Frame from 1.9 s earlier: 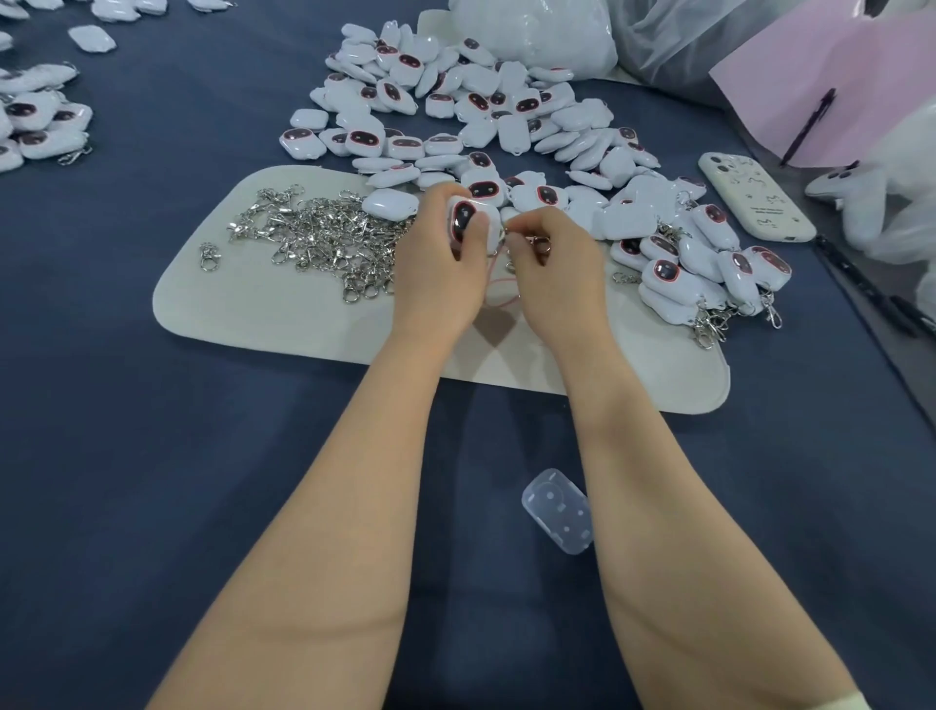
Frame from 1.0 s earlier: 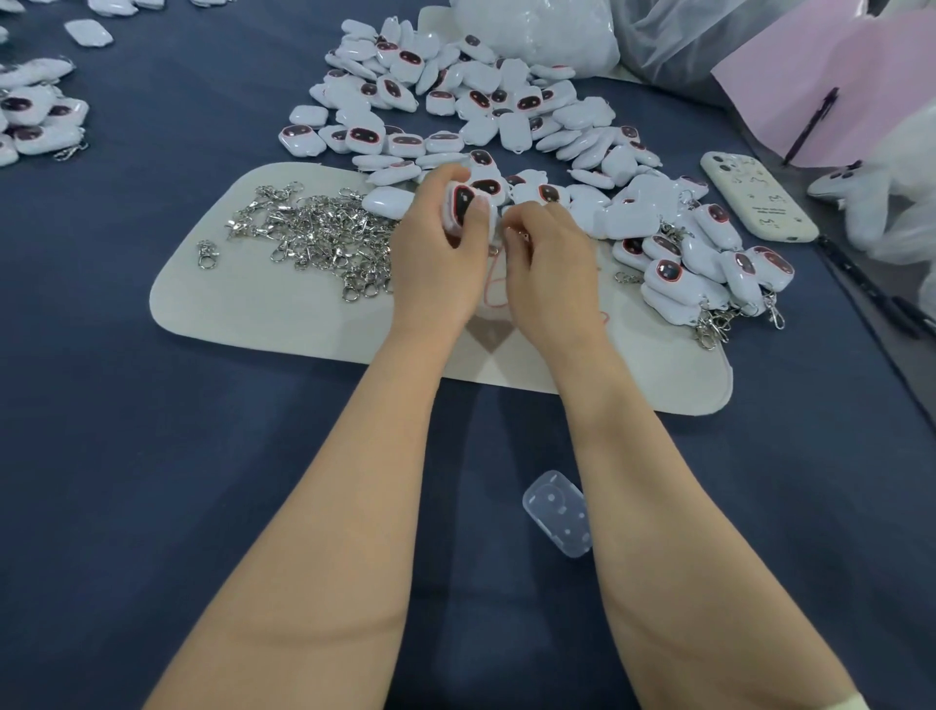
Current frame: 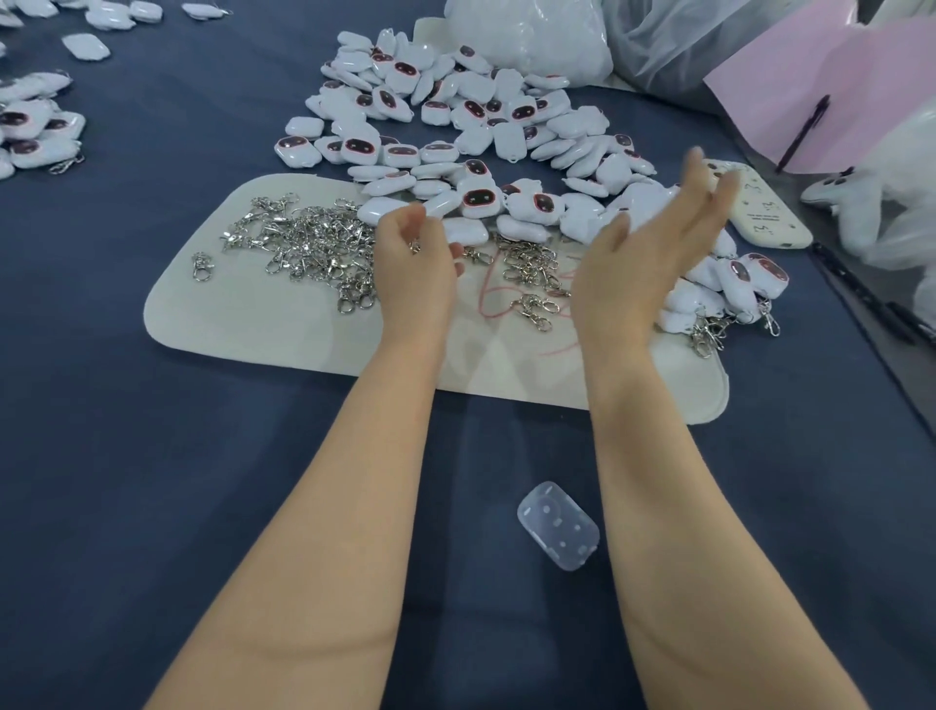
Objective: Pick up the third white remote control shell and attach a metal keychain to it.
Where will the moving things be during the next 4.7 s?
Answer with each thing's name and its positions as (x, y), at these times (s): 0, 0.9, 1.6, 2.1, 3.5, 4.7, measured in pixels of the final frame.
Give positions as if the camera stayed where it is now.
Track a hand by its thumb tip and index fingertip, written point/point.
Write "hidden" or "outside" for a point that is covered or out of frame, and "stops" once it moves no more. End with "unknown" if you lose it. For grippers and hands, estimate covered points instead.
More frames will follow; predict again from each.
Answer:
white remote shell with dark red button panel: (549, 259) (691, 303) stops
white remote shell with dark red button panel: (581, 217) hidden (511, 227) (433, 232) (457, 235) (447, 230)
left hand: (428, 222)/(429, 209) (433, 232)/(439, 217) (493, 216)/(491, 216) (427, 209)/(421, 218) (489, 237)/(476, 221) (462, 229)/(462, 212)
right hand: (630, 225)/(682, 163) (553, 249)/(559, 227) (538, 207)/(524, 224) (508, 273)/(532, 257) (525, 210)/(527, 207) (487, 236)/(488, 230)

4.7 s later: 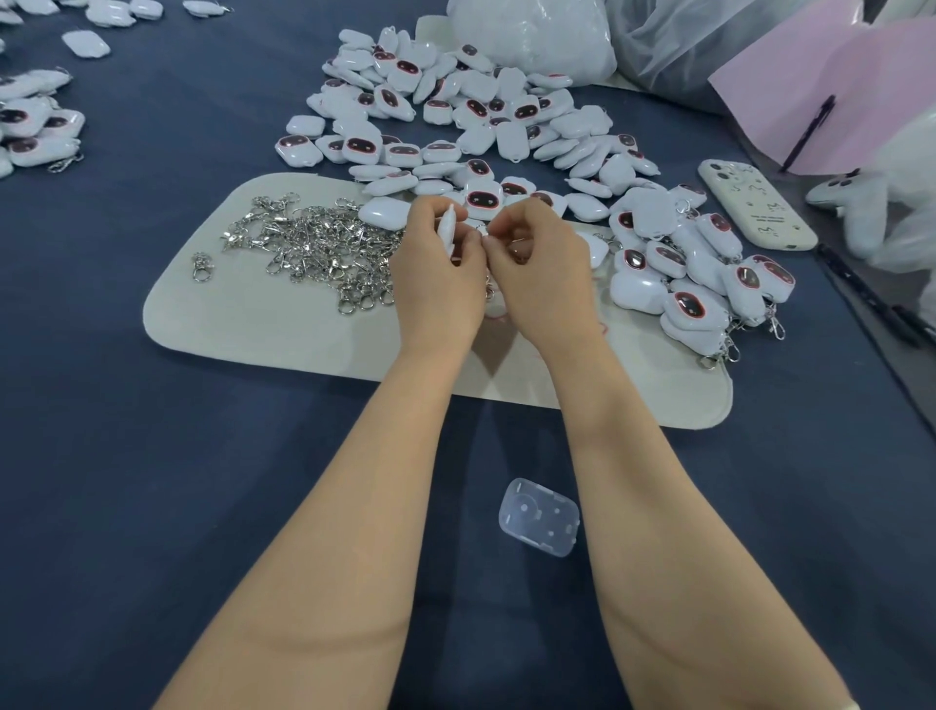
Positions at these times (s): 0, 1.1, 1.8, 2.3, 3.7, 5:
metal keychain clasp: (505, 240) (496, 242) (500, 240) (502, 228) (490, 227) (489, 234)
left hand: (465, 230)/(464, 213) (472, 237)/(469, 217) (473, 249)/(475, 219) (492, 243)/(480, 222) (483, 230)/(485, 229) (469, 228)/(475, 229)
right hand: (490, 237)/(490, 231) (490, 244)/(493, 239) (501, 245)/(501, 237) (507, 228)/(514, 215) (499, 223)/(491, 226) (496, 242)/(492, 234)

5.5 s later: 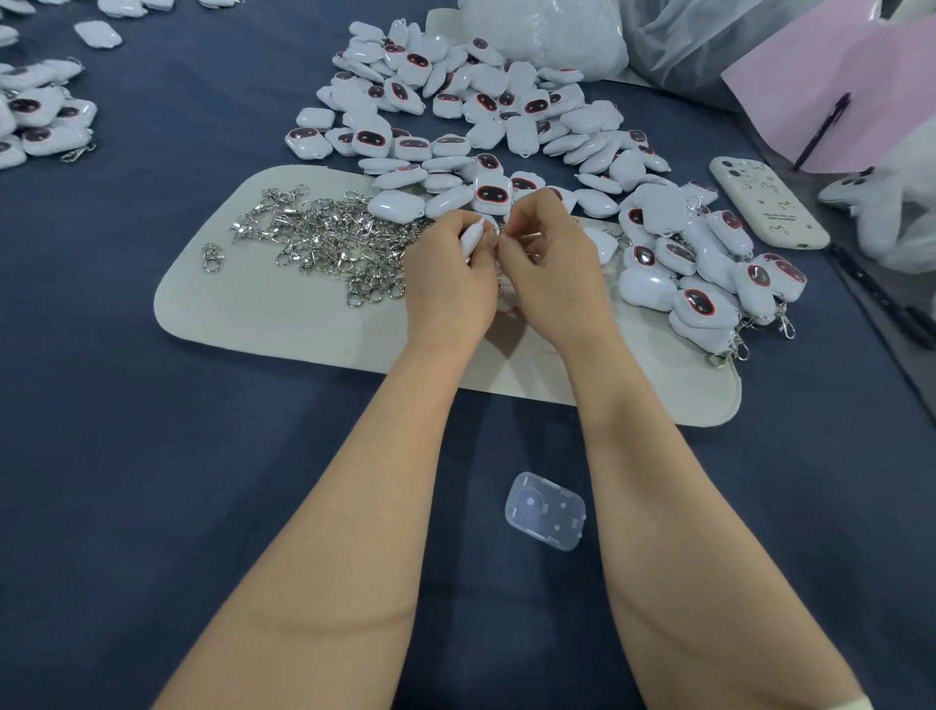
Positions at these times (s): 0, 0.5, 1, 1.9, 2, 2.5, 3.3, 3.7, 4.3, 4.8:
left hand: (480, 223)/(484, 221) (478, 228)/(485, 222) (486, 233)/(491, 222) (504, 238)/(501, 232) (502, 238)/(499, 234) (497, 239)/(494, 238) (477, 232)/(479, 228) (479, 230)/(483, 217) (471, 228)/(475, 220) (480, 225)/(484, 220)
right hand: (502, 240)/(509, 234) (501, 239)/(502, 233) (506, 240)/(509, 234) (525, 234)/(524, 226) (522, 235)/(522, 228) (519, 251)/(506, 244) (522, 216)/(503, 204) (518, 231)/(508, 220) stops

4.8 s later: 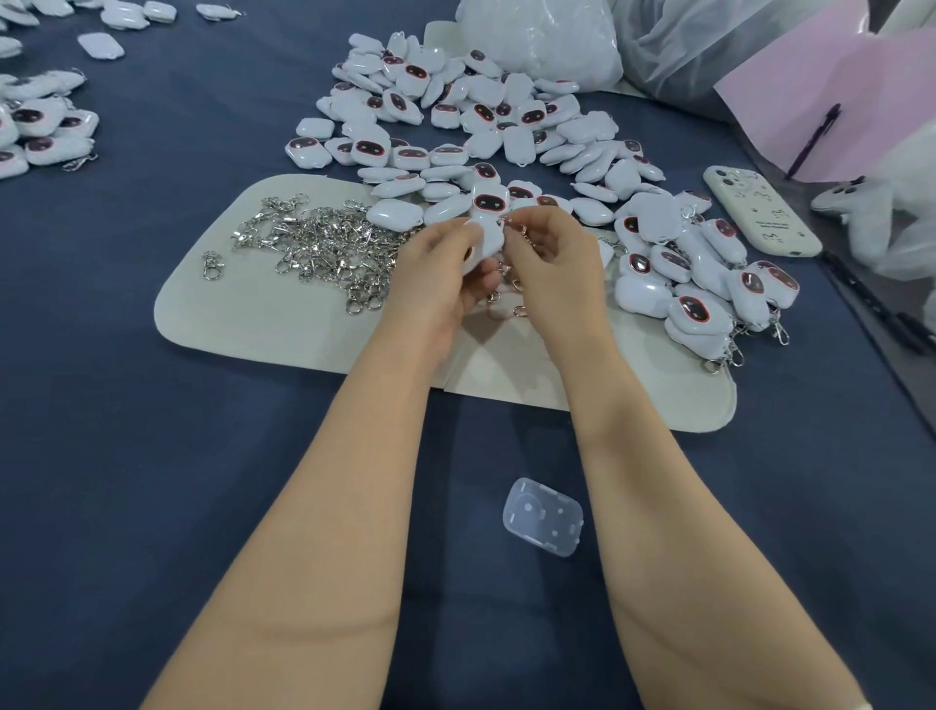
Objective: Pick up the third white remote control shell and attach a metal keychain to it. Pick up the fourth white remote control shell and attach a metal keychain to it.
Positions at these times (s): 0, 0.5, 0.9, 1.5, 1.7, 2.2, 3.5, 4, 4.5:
white remote shell with dark red button panel: (483, 242) (479, 244) (465, 231) (479, 240) (463, 236) (464, 231) (688, 232) stops
white remote shell with dark red button panel: hidden hidden hidden hidden hidden hidden hidden (453, 224) (429, 218)
metal keychain clasp: (506, 223) (507, 219) (518, 238) (508, 215) (504, 230) (501, 222) hidden hidden hidden
left hand: (478, 233)/(482, 228) (477, 233)/(472, 233) (477, 220)/(475, 202) (478, 232)/(476, 238) (467, 227)/(464, 216) (468, 214)/(477, 196) (443, 226)/(455, 209) (458, 221)/(431, 200) (433, 210)/(418, 214)
right hand: (510, 235)/(504, 224) (518, 222)/(506, 218) (513, 234)/(502, 234) (515, 220)/(506, 218) (514, 226)/(504, 232) (509, 227)/(500, 215) (553, 206)/(550, 181) (551, 220)/(554, 217) (482, 273)/(470, 249)

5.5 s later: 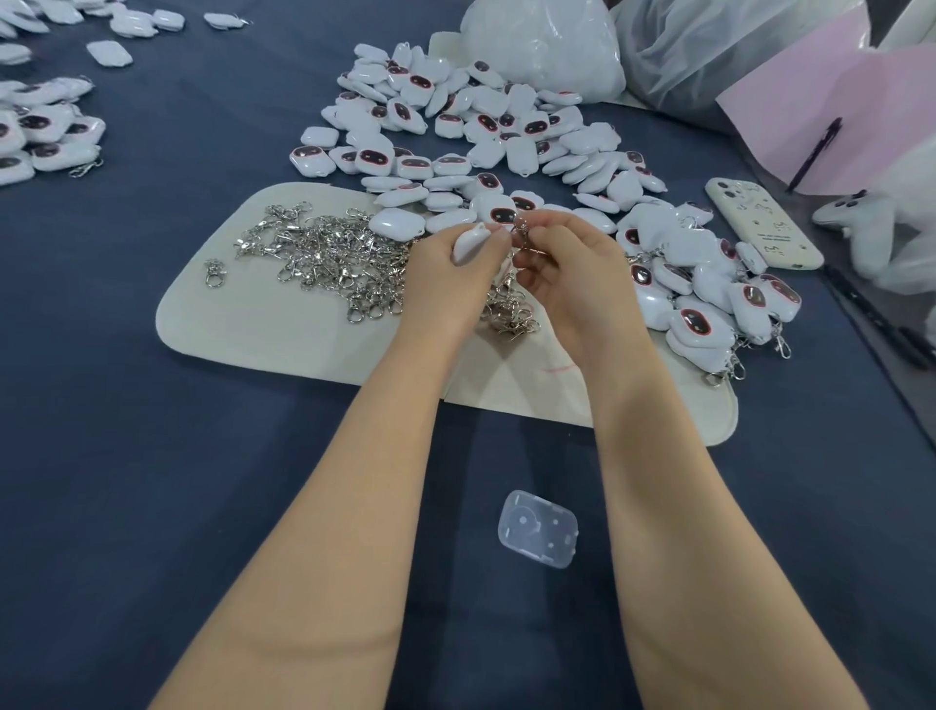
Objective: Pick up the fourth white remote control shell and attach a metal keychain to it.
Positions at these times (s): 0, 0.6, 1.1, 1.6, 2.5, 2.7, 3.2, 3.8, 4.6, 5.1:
metal keychain clasp: (521, 236) (506, 240) (500, 238) (493, 239) (496, 249) (494, 250) (497, 255) (493, 256) (499, 253) (496, 237)
left hand: (502, 235)/(511, 242) (495, 240)/(496, 249) (495, 245)/(494, 256) (479, 240)/(485, 254) (476, 239)/(471, 243) (474, 242)/(472, 243) (478, 249)/(483, 258) (478, 252)/(481, 256) (489, 253)/(493, 260) (492, 237)/(491, 234)
right hand: (530, 241)/(515, 225) (518, 249)/(505, 232) (509, 235)/(502, 233) (499, 238)/(500, 231) (502, 256)/(501, 247) (501, 257)/(498, 247) (501, 261)/(501, 259) (495, 262)/(501, 262) (511, 251)/(492, 234) (505, 235)/(494, 230)

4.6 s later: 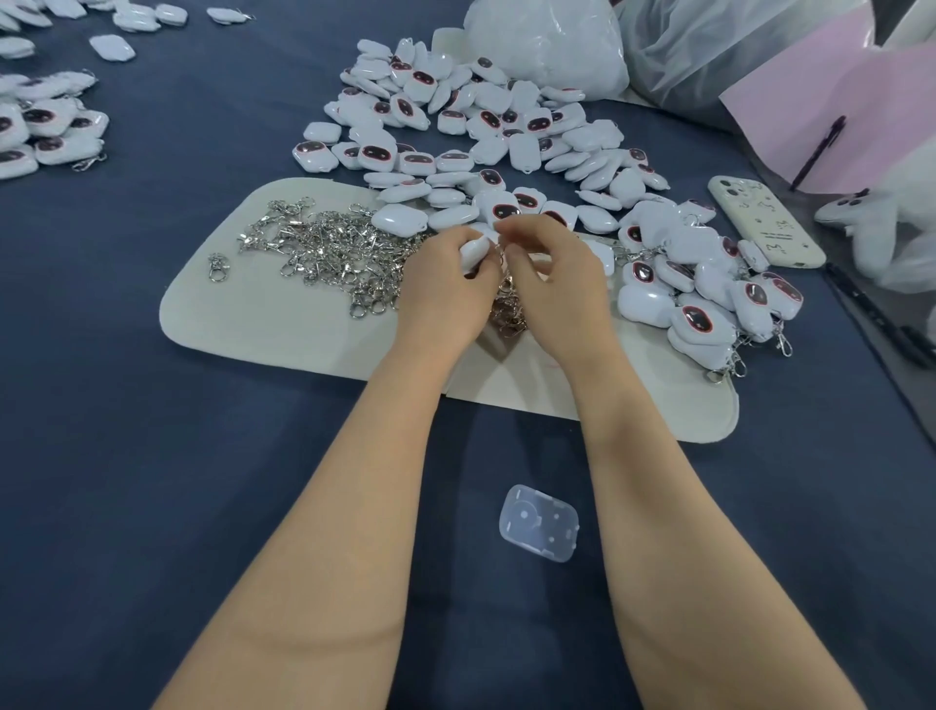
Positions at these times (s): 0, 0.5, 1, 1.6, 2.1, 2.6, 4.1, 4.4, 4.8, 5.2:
left hand: (492, 249)/(496, 256) (495, 233)/(494, 230) (486, 233)/(486, 241) (487, 236)/(487, 244) (487, 233)/(485, 241) (490, 240)/(484, 251) (485, 236)/(482, 249) (481, 239)/(480, 248) (480, 241)/(480, 254) (512, 254)/(481, 233)
right hand: (513, 247)/(495, 230) (508, 231)/(497, 227) (509, 247)/(495, 235) (507, 244)/(505, 234) (504, 241)/(507, 232) (512, 248)/(506, 238) (506, 247)/(507, 234) (505, 249)/(504, 236) (503, 258)/(502, 248) (528, 253)/(524, 242)

